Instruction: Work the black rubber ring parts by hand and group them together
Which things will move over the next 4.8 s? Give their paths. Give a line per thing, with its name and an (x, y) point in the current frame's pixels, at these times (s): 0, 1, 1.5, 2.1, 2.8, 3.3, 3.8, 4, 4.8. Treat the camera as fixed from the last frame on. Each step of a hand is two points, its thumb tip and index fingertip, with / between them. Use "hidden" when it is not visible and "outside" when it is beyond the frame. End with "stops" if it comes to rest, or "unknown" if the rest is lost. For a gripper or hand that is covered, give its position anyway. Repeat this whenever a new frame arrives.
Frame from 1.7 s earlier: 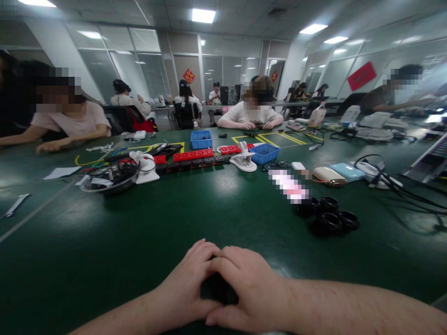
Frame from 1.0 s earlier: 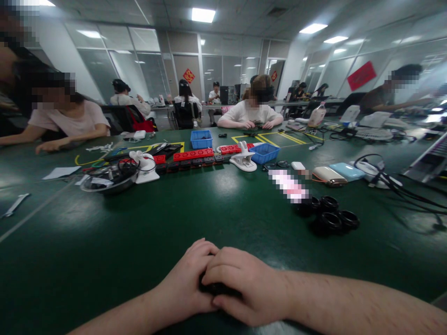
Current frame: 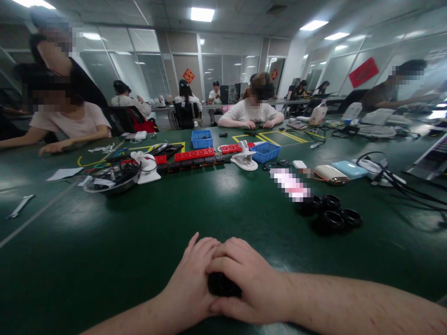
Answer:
black ring collar: (224, 282) (207, 262) (200, 253) (202, 264) (204, 273) (204, 279) stops
black threaded ring fitting: (221, 288) (205, 267) (198, 259) (201, 269) (202, 279) (202, 285) (195, 282) stops
left hand: (232, 301)/(232, 258) (207, 284)/(217, 273) (201, 270)/(204, 249) (206, 280)/(204, 250) (198, 302)/(208, 283) (215, 321)/(206, 268) (192, 291)/(204, 279) (193, 292)/(204, 285) (199, 292)/(209, 269)
right hand: (210, 313)/(205, 276) (210, 299)/(205, 294) (193, 268)/(188, 259) (189, 288)/(184, 251) (206, 302)/(192, 315) (183, 314)/(199, 276) (202, 293)/(190, 287) (204, 292)/(189, 295) (191, 297)/(191, 280)

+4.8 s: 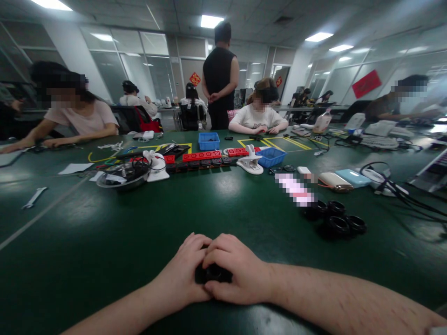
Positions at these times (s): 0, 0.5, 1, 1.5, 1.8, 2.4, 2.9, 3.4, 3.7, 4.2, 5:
left hand: (211, 288)/(220, 266) (212, 298)/(228, 251) (212, 280)/(216, 260) (212, 299)/(224, 253) (220, 311)/(217, 246) (206, 285)/(216, 275) (218, 305)/(217, 249) (203, 286)/(218, 277) (205, 297)/(226, 269) (215, 292)/(211, 271) (222, 313)/(220, 251)
right hand: (206, 289)/(206, 273) (214, 297)/(199, 281) (205, 290)/(205, 262) (225, 292)/(199, 273) (210, 284)/(204, 251) (221, 279)/(208, 284) (209, 289)/(203, 259) (217, 286)/(207, 285) (218, 290)/(202, 290) (202, 293)/(209, 270) (203, 301)/(204, 263)

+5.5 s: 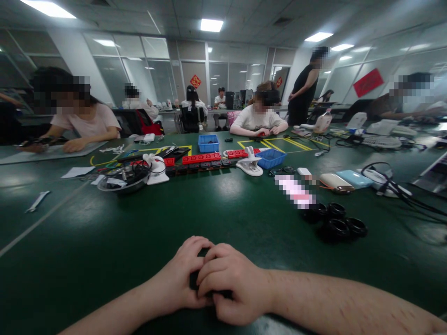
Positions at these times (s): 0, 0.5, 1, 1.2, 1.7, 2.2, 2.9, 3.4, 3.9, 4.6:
black ring collar: (212, 285) (211, 278) (233, 219) (236, 216) (253, 231) stops
black threaded ring fitting: (205, 288) (208, 282) (208, 268) (206, 267) (208, 268) (207, 263) (326, 290) (343, 257) (347, 263) (347, 263)
left hand: (209, 300)/(217, 281) (214, 300)/(222, 269) (213, 282)/(205, 265) (213, 281)/(206, 260) (214, 288)/(208, 235) (213, 288)/(205, 232) (216, 290)/(206, 232) stops
right hand: (214, 300)/(203, 304) (198, 302)/(203, 272) (223, 222)/(227, 208) (228, 225)/(233, 216) (254, 239)/(242, 222) (202, 278)/(202, 261) (333, 296)/(322, 280) (333, 254)/(343, 251) (336, 252)/(356, 243) (255, 239)/(252, 227)

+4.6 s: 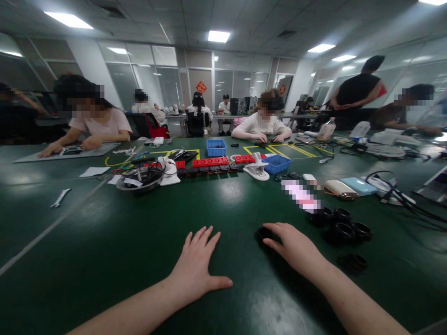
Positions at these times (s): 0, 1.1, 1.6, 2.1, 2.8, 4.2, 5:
black ring collar: (266, 234) (388, 327) (416, 255) (375, 250) (361, 251) stops
black ring fitting with collar: (321, 217) (321, 217) (321, 217) (321, 217) (321, 217) (323, 214) (246, 252)
right hand: (266, 239)/(262, 228) (383, 334)/(363, 306) (415, 255)/(417, 242) (373, 255)/(384, 259) (356, 255)/(362, 254) (314, 207)/(322, 209) (244, 263)/(245, 256)

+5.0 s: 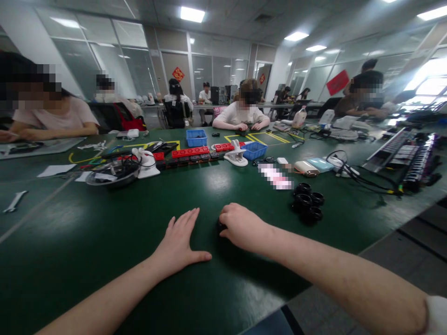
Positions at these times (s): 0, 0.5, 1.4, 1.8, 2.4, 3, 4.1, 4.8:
black ring fitting with collar: (223, 226) (195, 198) (197, 205) (196, 208) (204, 232) (203, 227) (207, 250) (208, 251)
left hand: (208, 253)/(200, 210) (199, 234)/(190, 203) (201, 204)/(199, 201) (200, 215)/(201, 205) (201, 242)/(212, 213) (205, 237)/(204, 225) (211, 260)/(211, 237) (212, 273)/(215, 229)
right hand: (221, 235)/(223, 229) (186, 196)/(188, 189) (195, 203)/(198, 197) (194, 211)/(195, 202) (208, 237)/(199, 238) (197, 231)/(205, 220) (197, 264)/(199, 243) (197, 260)/(190, 242)

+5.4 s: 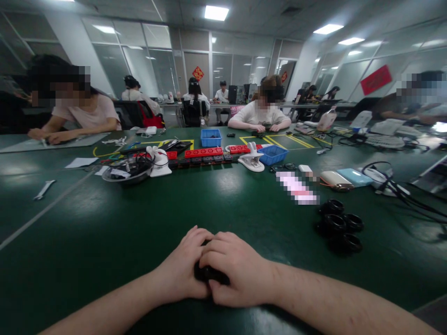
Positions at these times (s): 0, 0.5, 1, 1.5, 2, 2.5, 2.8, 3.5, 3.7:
left hand: (207, 285)/(221, 261) (215, 298)/(228, 249) (207, 279)/(219, 259) (207, 288)/(227, 249) (217, 287)/(216, 259) (206, 287)/(226, 251) (217, 294)/(223, 242) (207, 286)/(227, 259) (206, 291)/(227, 253)
right hand: (210, 286)/(201, 272) (203, 298)/(195, 271) (212, 284)/(204, 275) (216, 296)/(204, 292) (200, 286)/(208, 265) (218, 298)/(205, 302) (199, 304)/(196, 268) (211, 290)/(201, 283) (219, 301)/(195, 295)

